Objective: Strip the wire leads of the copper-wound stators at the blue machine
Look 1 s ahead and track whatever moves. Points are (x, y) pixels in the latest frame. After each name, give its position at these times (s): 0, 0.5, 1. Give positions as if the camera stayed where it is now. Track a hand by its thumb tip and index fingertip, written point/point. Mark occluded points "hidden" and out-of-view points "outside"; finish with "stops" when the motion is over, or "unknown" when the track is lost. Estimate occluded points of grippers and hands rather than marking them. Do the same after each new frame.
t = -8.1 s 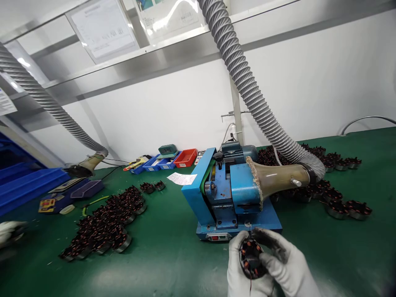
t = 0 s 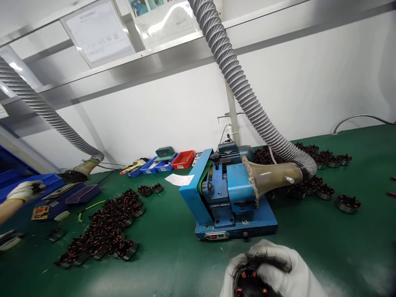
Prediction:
copper-wound black stator: (254, 282) (257, 279) (248, 239)
right hand: (257, 265)/(252, 258) (250, 241)/(249, 240) (244, 225)/(241, 222)

